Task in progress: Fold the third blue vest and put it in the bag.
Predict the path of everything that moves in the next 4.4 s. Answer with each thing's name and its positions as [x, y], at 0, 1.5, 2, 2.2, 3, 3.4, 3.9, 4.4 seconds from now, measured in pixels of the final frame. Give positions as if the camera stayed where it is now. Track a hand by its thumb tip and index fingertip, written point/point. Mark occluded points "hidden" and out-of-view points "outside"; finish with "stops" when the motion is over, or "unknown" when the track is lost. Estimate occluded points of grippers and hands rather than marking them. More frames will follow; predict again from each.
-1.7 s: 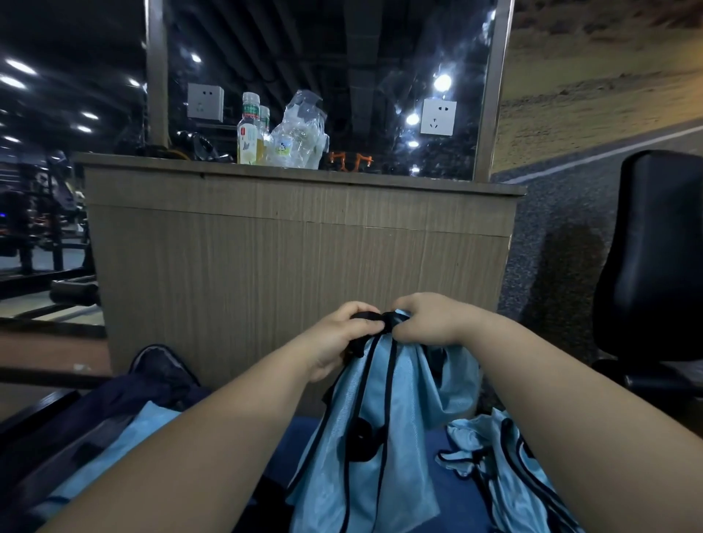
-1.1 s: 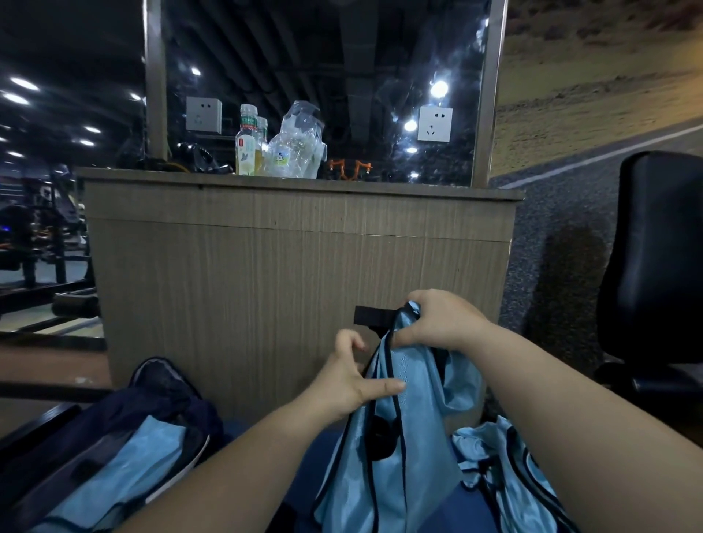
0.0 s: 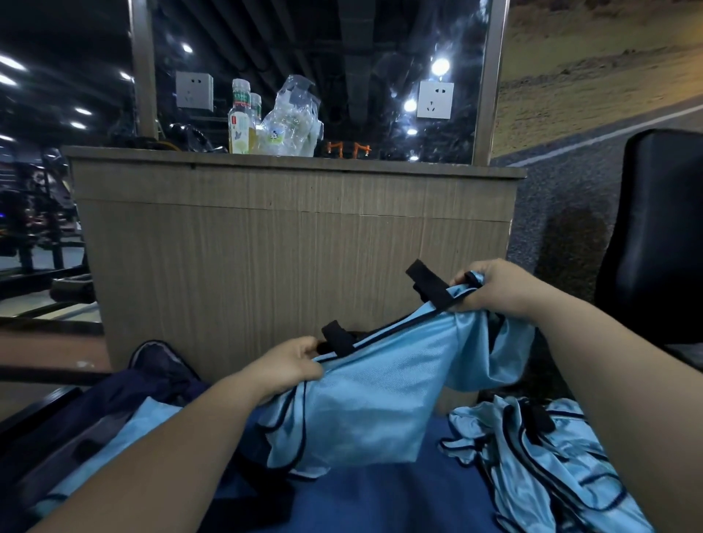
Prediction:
light blue vest with black trim: [384, 390] [361, 477] [367, 466] [376, 478] [401, 489] [400, 489] [392, 486] [391, 482]
left hand: [322, 379]/[337, 358] [330, 468]/[335, 450] [334, 492]/[336, 485] [352, 488]/[330, 507] outside/[407, 464] outside/[412, 473] outside/[447, 505] [432, 506]/[419, 486]
right hand: [449, 312]/[450, 295] [482, 523]/[471, 475] [505, 423]/[489, 408] [543, 484]/[505, 478] [512, 449]/[515, 455] [525, 422]/[536, 447] [531, 491]/[533, 461] [539, 438]/[547, 437]

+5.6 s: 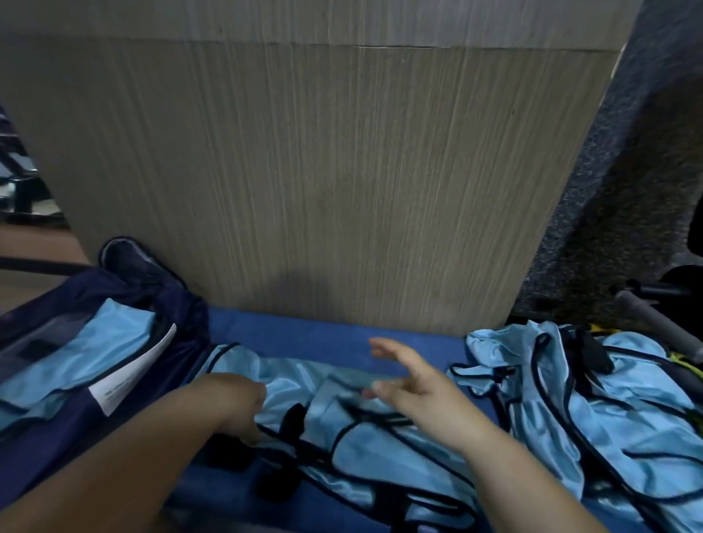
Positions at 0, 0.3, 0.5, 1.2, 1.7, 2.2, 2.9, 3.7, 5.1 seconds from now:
light blue vest with black trim: [346, 429] [355, 426] [347, 429] [354, 420] [344, 423] [338, 427] [338, 415] [342, 411] [389, 417]
left hand: [265, 440]/[256, 411] [228, 406]/[249, 411] [193, 404]/[211, 418] [364, 416]/[344, 393] [327, 385]/[342, 377] [361, 406]/[368, 404] [378, 435]/[381, 398] [389, 437]/[388, 390] [363, 393]/[329, 356]
right hand: [370, 387]/[365, 350] [424, 405]/[427, 400] [429, 422]/[431, 388] [440, 398]/[438, 376] [436, 361]/[453, 381] [437, 412]/[461, 426] [448, 471]/[463, 458] [455, 398]/[475, 430] [398, 394]/[397, 373]

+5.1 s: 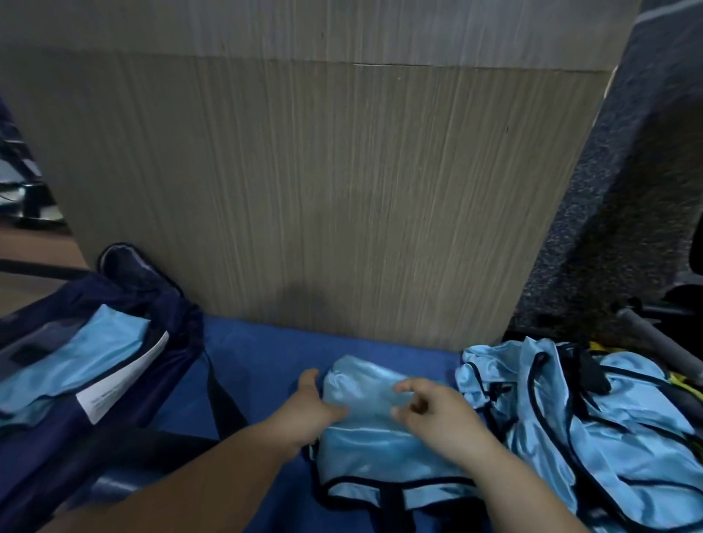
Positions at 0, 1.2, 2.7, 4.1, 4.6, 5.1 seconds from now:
light blue vest with black trim: [379, 434] [379, 418] [382, 402] [391, 423] [393, 429] [391, 439]
left hand: [353, 408]/[321, 368] [325, 397]/[365, 389] [289, 427]/[317, 390] [332, 395]/[324, 388] [326, 402]/[316, 409] [376, 361]/[355, 351]
right hand: [389, 410]/[388, 388] [440, 471]/[460, 472] [461, 458]/[478, 451] [412, 441]/[413, 423] [399, 465]/[406, 417] [438, 435]/[465, 413]

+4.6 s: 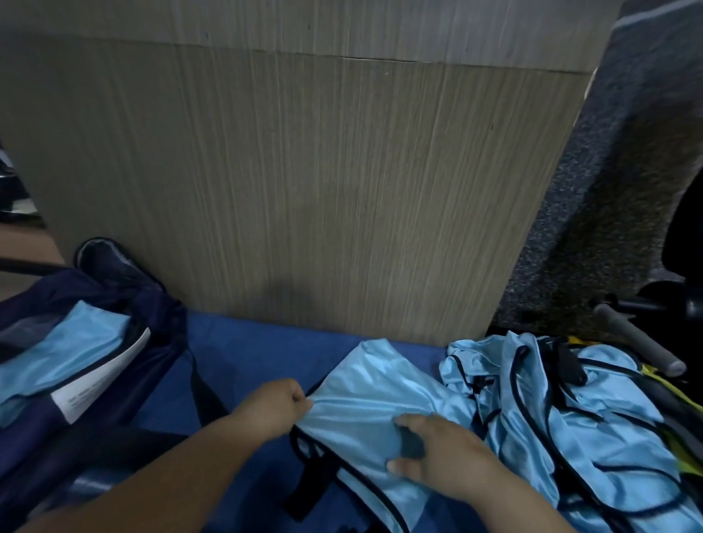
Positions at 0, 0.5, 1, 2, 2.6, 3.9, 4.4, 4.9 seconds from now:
light blue vest with black trim: [379, 423] [377, 433] [373, 387] [363, 411] [371, 410] [376, 426] [374, 421] [369, 434]
left hand: [312, 397]/[302, 404] [363, 356]/[342, 347] [367, 333]/[366, 318] [305, 451]/[319, 437] [298, 436]/[302, 433] [308, 449]/[336, 415] [315, 391]/[319, 395] [323, 392]/[318, 378]
right hand: [385, 458]/[392, 411] [423, 428]/[449, 407] [426, 370]/[431, 368] [422, 471]/[421, 460] [435, 467]/[451, 453] [428, 495]/[404, 448] [428, 429]/[423, 426] [423, 404]/[442, 395]

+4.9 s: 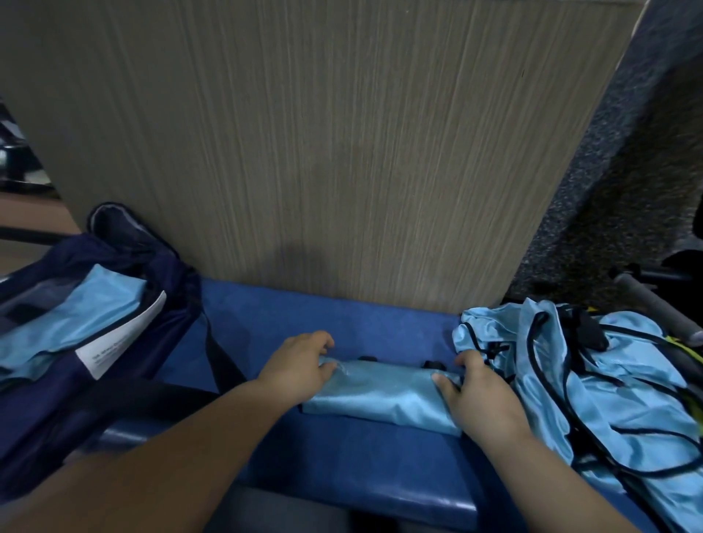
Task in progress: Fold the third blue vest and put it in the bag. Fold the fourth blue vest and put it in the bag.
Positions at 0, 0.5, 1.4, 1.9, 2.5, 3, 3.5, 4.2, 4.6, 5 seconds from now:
light blue vest with black trim: [382, 396] [383, 400] [114, 310] outside [6, 319] [104, 301] stops
light blue vest with black trim: [527, 363] [527, 363] [527, 363] [527, 363] [527, 363] [527, 363] [527, 363] [495, 381] [425, 375] [384, 381]
left hand: [337, 355]/[332, 342] [362, 399]/[352, 377] [188, 319]/[166, 309] [26, 324]/[11, 304] [96, 324]/[99, 297] [203, 286]/[203, 263] [466, 396]/[454, 372] [488, 329]/[514, 365] [426, 321]/[424, 324] [347, 322]/[344, 338]
right hand: [437, 368]/[456, 359] [431, 376]/[447, 389] [266, 271]/[282, 267] [96, 268]/[112, 257] [101, 313]/[103, 290] [194, 328]/[195, 296] [515, 395]/[510, 356] [505, 372]/[515, 380] [450, 370]/[454, 339] [430, 450]/[432, 390]

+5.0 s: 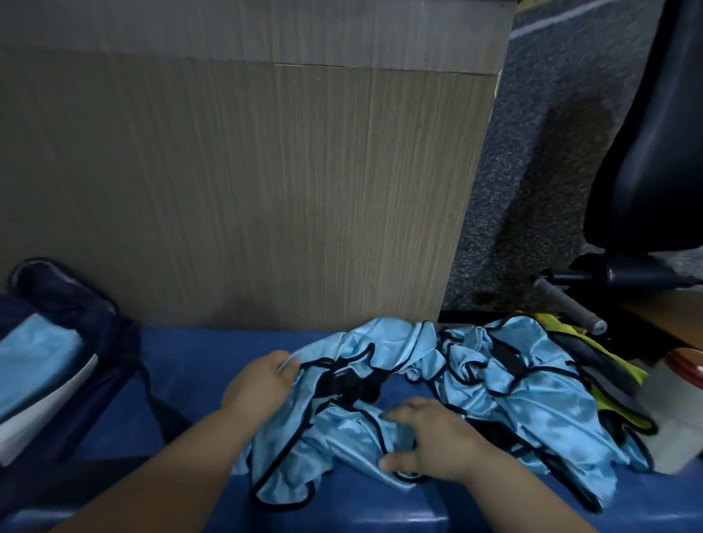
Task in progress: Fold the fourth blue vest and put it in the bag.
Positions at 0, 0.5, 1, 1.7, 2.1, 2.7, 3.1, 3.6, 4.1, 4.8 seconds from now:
light blue vest with black trim: [341, 407] [341, 391] [350, 397] [412, 405] [390, 417] [388, 418] [388, 422] [373, 404] [351, 366] [368, 395]
left hand: [294, 353]/[293, 369] [262, 342]/[269, 361] [332, 345]/[348, 349] [351, 431]/[349, 390] [336, 353]/[338, 371] [354, 354]/[362, 358] [382, 367]/[369, 315] [310, 308]/[305, 318] [174, 259]/[168, 259] [407, 381]/[405, 352]
right hand: [378, 464]/[380, 408] [478, 360]/[472, 339] [347, 393]/[350, 389] [464, 347]/[474, 328] [395, 399]/[399, 390] [369, 402]/[378, 407] [386, 376]/[385, 362] [405, 479]/[413, 463] [512, 338]/[498, 329] [422, 380]/[398, 361]

